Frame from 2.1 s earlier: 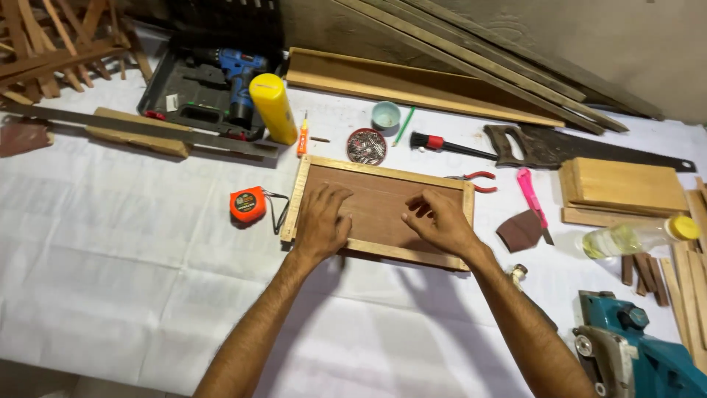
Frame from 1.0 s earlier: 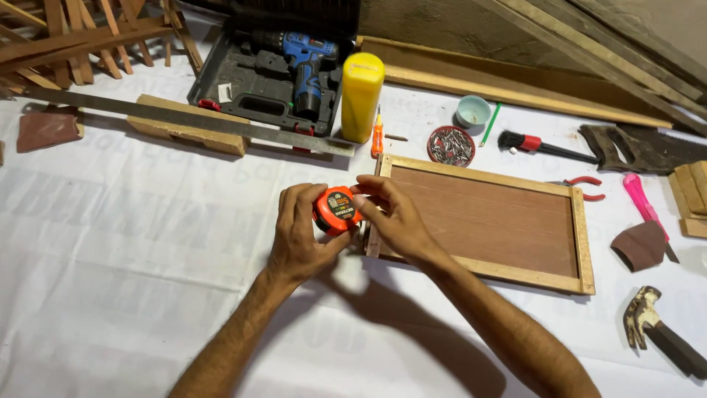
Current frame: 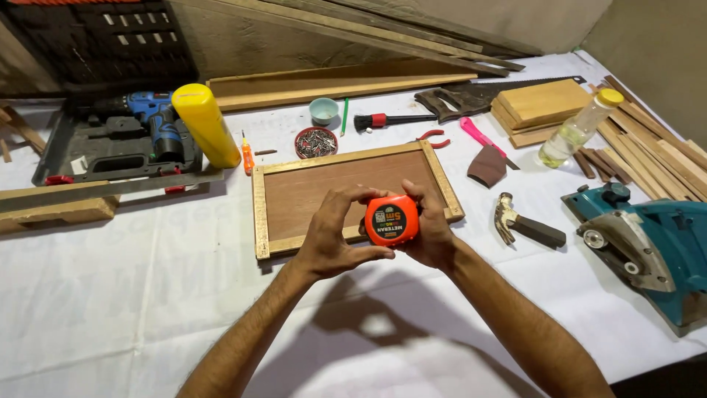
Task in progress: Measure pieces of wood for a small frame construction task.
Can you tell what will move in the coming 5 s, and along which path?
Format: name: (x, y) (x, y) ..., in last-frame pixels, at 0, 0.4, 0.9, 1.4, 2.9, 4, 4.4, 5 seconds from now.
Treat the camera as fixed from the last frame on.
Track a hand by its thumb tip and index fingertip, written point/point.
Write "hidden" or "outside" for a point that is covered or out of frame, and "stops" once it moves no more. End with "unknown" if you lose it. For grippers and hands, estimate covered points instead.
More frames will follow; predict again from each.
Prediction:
orange tape measure: (391, 220) (388, 217) (305, 235) (306, 247) (351, 221) (406, 207) (417, 218) (421, 214)
left hand: (392, 257)/(374, 193) (370, 216)/(375, 205) (314, 247)/(297, 224) (309, 265)/(294, 227) (266, 242)/(255, 241) (318, 228)/(307, 228) (335, 236)/(325, 236) (340, 233)/(329, 233)
right hand: (408, 179)/(373, 200) (379, 238)/(380, 179) (374, 261)/(333, 199) (308, 224)/(291, 233) (342, 233)/(341, 227) (393, 217)/(393, 214) (404, 225)/(401, 223) (409, 223)/(405, 219)

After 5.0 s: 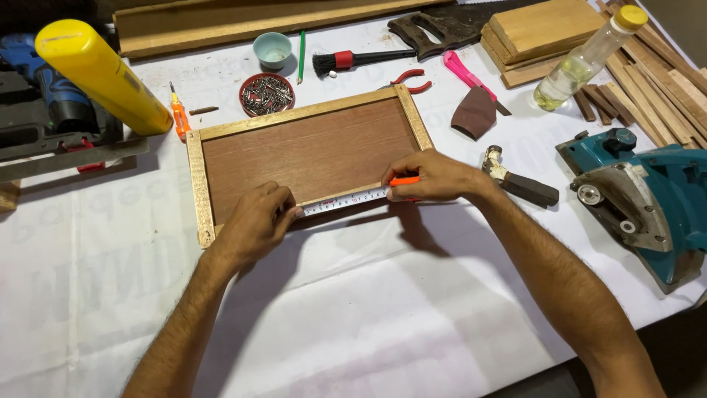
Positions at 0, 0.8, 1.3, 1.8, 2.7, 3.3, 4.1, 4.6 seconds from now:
orange tape measure: (405, 185) (462, 164) (464, 152) (299, 192) (85, 242) (95, 234) stops
left hand: (303, 213)/(291, 213) (371, 191)/(356, 191) (348, 177)/(334, 183) (122, 267)/(110, 271) (21, 264)/(14, 242) (4, 265)/outside (286, 158)/(279, 139) (500, 85)/(500, 65)
right hand: (390, 196)/(387, 189) (453, 175)/(443, 164) (451, 165)/(442, 152) (267, 223)/(274, 203) (62, 284)/(41, 234) (61, 278)/(66, 223) (358, 173)/(369, 141) (578, 114)/(583, 84)

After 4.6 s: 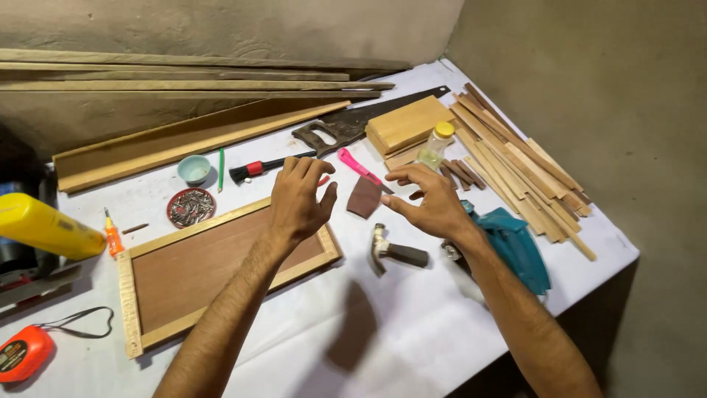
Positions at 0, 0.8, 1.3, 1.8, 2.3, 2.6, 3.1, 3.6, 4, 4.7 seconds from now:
thin flat wooden strip: hidden hidden hidden hidden (491, 168) (489, 172) (490, 166) (531, 119) (530, 121) (500, 140)
left hand: (334, 186)/(329, 174) (511, 160)/(507, 153) (495, 184)/(487, 175) (491, 201)/(485, 185) (487, 195)/(472, 191) (488, 196)/(483, 195) (499, 182)/(490, 181) (542, 119)/(530, 117) (541, 102)/(527, 93) (511, 121)/(495, 117)
right hand: (385, 202)/(388, 179) (568, 159)/(564, 152) (529, 186)/(529, 181) (515, 203)/(515, 193) (519, 191)/(516, 183) (514, 194)/(511, 184) (525, 176)/(519, 175) (561, 148)/(551, 151) (561, 154)/(552, 161) (535, 152)/(531, 171)

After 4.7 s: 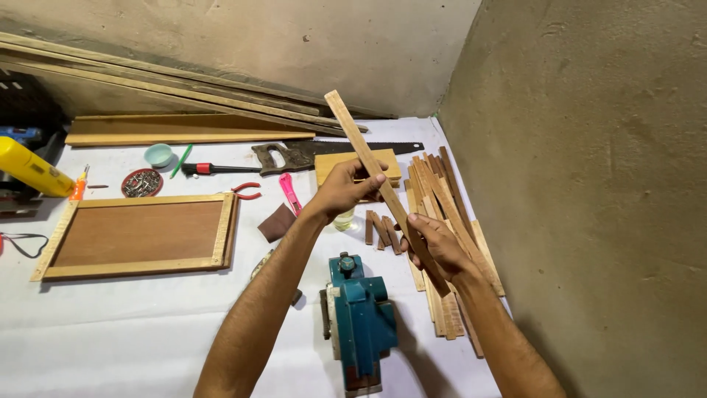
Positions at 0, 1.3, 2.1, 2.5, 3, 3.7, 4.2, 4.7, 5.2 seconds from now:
thin flat wooden strip: (388, 193) (216, 167) (136, 164) (111, 164) (73, 151) (14, 168) outside outside outside
left hand: (382, 177)/(385, 169) (191, 178)/(211, 157) (100, 157)/(107, 154) (69, 161)/(79, 160) (26, 145)/(42, 133) outside outside outside outside
right hand: (412, 215)/(407, 233) (232, 203)/(229, 223) (136, 196)/(136, 205) (106, 193)/(100, 201) (77, 193)/(79, 185) outside outside outside outside

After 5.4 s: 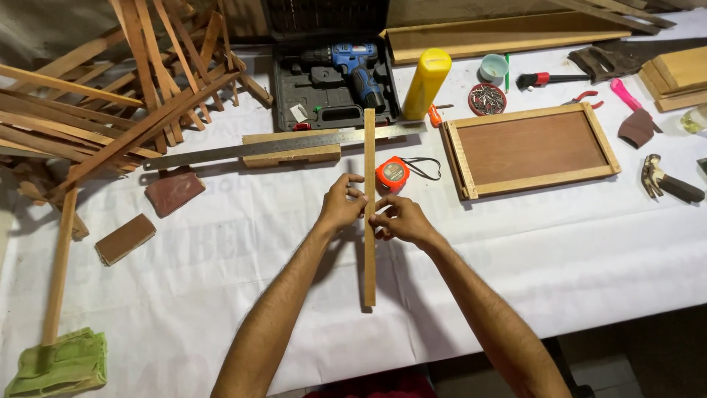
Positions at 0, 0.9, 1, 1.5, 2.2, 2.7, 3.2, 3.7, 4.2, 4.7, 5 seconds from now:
orange tape measure: (392, 174) (392, 174) (392, 174) (393, 175) (408, 181) (415, 176) stops
thin flat wooden strip: (370, 207) (369, 221) (369, 221) (368, 223) (375, 224) (376, 212) stops
brown rectangular sanding block: (125, 239) (125, 239) (125, 239) (125, 239) (125, 239) (125, 239) (125, 239) (125, 239) (125, 239) (108, 229) (104, 223)
left hand: (366, 198)/(362, 180) (360, 208)/(357, 194) (363, 209)/(357, 193) (374, 203)/(360, 193) (377, 204)/(363, 199) (320, 166)/(301, 142) (307, 157)/(285, 123) (293, 147)/(277, 124) (218, 174)/(192, 153) (142, 234)/(102, 215) (120, 221)/(119, 227)
right hand: (371, 217)/(374, 212) (372, 219)/(379, 209) (375, 216)/(381, 210) (388, 195)/(387, 161) (405, 198)/(408, 167) (376, 148)/(375, 132) (364, 125)/(355, 117) (350, 123)/(355, 114) (276, 144)/(275, 137) (165, 225)/(155, 215) (168, 221)/(160, 211)

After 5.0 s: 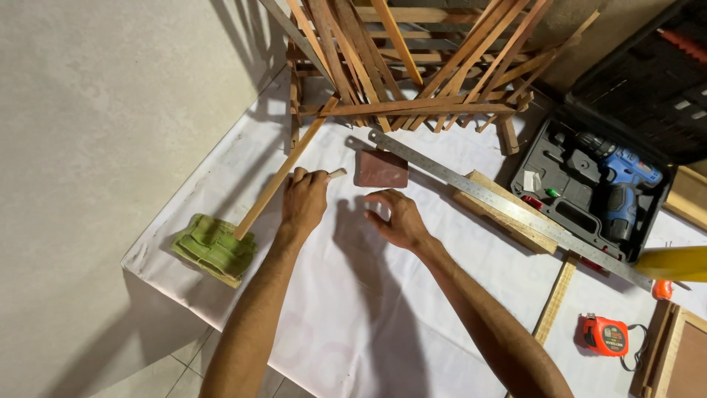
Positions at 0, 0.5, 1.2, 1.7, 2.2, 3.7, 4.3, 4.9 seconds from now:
brown rectangular sanding block: (323, 177) (436, 197) (592, 341) (531, 361) (542, 324) (550, 313) (539, 336) (536, 343)
left hand: (330, 181)/(324, 184) (444, 203)/(431, 203) (590, 352)/(613, 348) (532, 383)/(546, 360) (538, 331)/(557, 321) (537, 314)/(568, 311) (531, 344)/(560, 335) (522, 347)/(551, 341)
right hand: (368, 214)/(367, 200) (473, 216)/(480, 184) (624, 382)/(623, 357) (555, 389)/(559, 366) (573, 346)/(573, 318) (577, 343)/(581, 315) (570, 368)/(569, 337) (568, 378)/(570, 347)

